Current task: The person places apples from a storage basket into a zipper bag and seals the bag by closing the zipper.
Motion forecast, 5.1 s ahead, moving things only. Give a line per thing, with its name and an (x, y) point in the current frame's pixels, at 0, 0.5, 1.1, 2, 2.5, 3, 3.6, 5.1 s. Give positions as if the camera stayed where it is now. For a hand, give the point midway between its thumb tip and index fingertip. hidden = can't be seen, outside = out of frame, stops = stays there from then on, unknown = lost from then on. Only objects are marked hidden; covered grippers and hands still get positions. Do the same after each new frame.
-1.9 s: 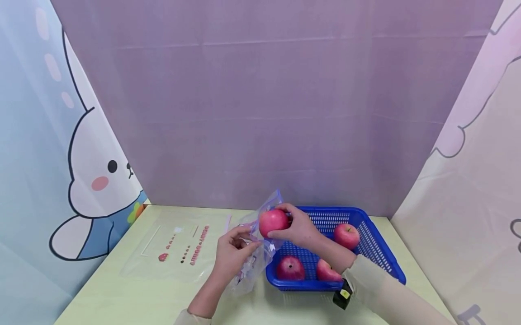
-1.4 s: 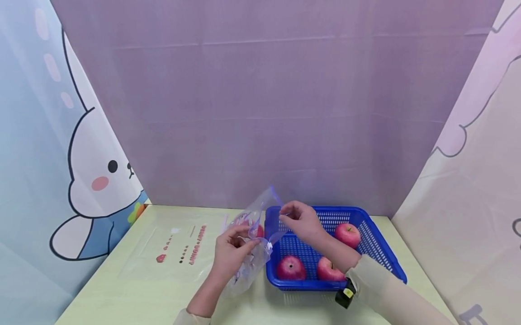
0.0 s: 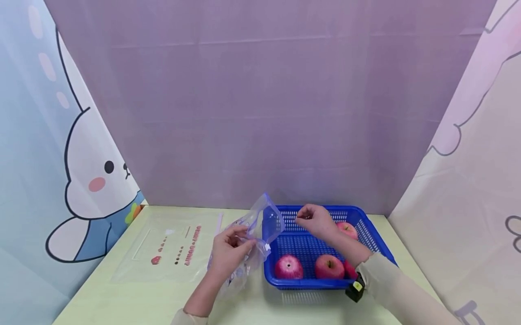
red apple: (345, 233) (345, 233) (345, 233) (345, 233) (345, 236) (345, 236) (342, 238) (306, 216)
left hand: (250, 235) (244, 221) (239, 219) (244, 234) (244, 237) stops
right hand: (296, 220) (315, 222) (328, 223) (334, 226) (337, 227) (337, 233) (336, 233) (301, 213)

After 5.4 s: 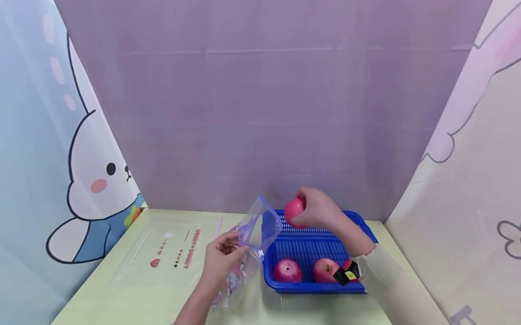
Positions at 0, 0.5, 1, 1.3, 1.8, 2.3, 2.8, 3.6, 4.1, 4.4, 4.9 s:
red apple: (298, 213) (287, 210) (273, 215) (268, 218) (265, 224) (262, 228) (262, 229) (244, 267) (245, 268) (245, 270) (240, 272)
left hand: (244, 242) (246, 243) (244, 244) (242, 244) (242, 243) (242, 243) (241, 243) (241, 245) (238, 245) (237, 244) (227, 240)
right hand: (292, 214) (281, 210) (269, 215) (263, 217) (260, 223) (257, 226) (256, 228) (260, 227) (267, 228) (272, 228) (277, 222)

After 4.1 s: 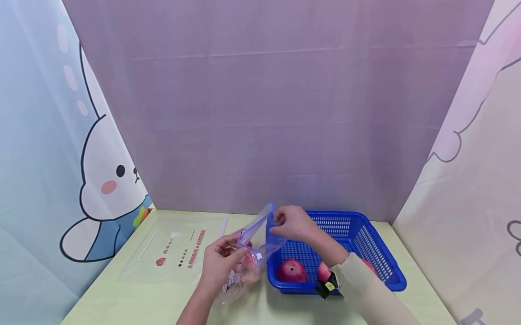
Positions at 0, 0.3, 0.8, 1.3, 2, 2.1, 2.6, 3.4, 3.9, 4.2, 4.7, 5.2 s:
clear zipper bag: (250, 255) (249, 255) (245, 256) (238, 258) (236, 258) (236, 258) (236, 256) (234, 252) (231, 250) (227, 254) (226, 260) (226, 264)
red apple: hidden hidden (241, 248) (238, 250) (238, 250) (238, 250) (239, 249) (239, 248) (247, 261) (244, 274) (245, 281) (250, 295)
red apple: (249, 267) (249, 269) (244, 270) (236, 272) (235, 274) (235, 275) (236, 274) (230, 270) (231, 268) (228, 276) (228, 279) (232, 286)
left hand: (242, 244) (241, 243) (231, 240) (222, 240) (211, 257) (211, 268) (215, 280) (201, 264) (190, 244) (179, 238) (169, 234) (165, 232)
right hand: (271, 228) (275, 227) (281, 222) (274, 217) (271, 227) (270, 226) (269, 226) (269, 220) (270, 219) (268, 223) (275, 233) (280, 236)

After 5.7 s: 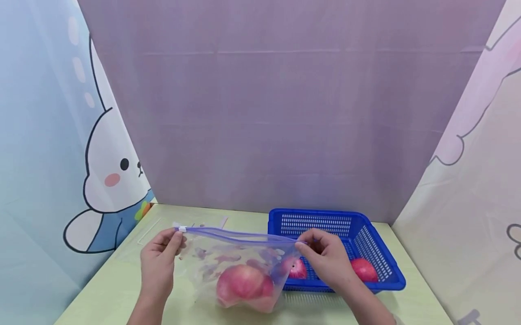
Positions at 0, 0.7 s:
clear zipper bag: (240, 267) (263, 276)
red apple: (260, 292) (288, 309)
red apple: (246, 283) (269, 291)
left hand: (179, 231) (201, 239)
right hand: (296, 245) (318, 245)

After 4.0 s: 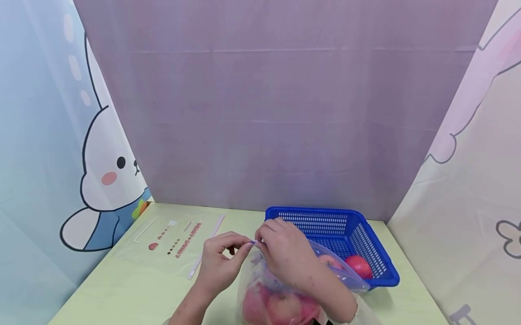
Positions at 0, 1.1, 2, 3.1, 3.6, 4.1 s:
left hand: (250, 245) (240, 243) (226, 241) (223, 242) stops
right hand: (255, 243) (277, 247) (297, 248) (314, 251) (324, 253) (334, 253)

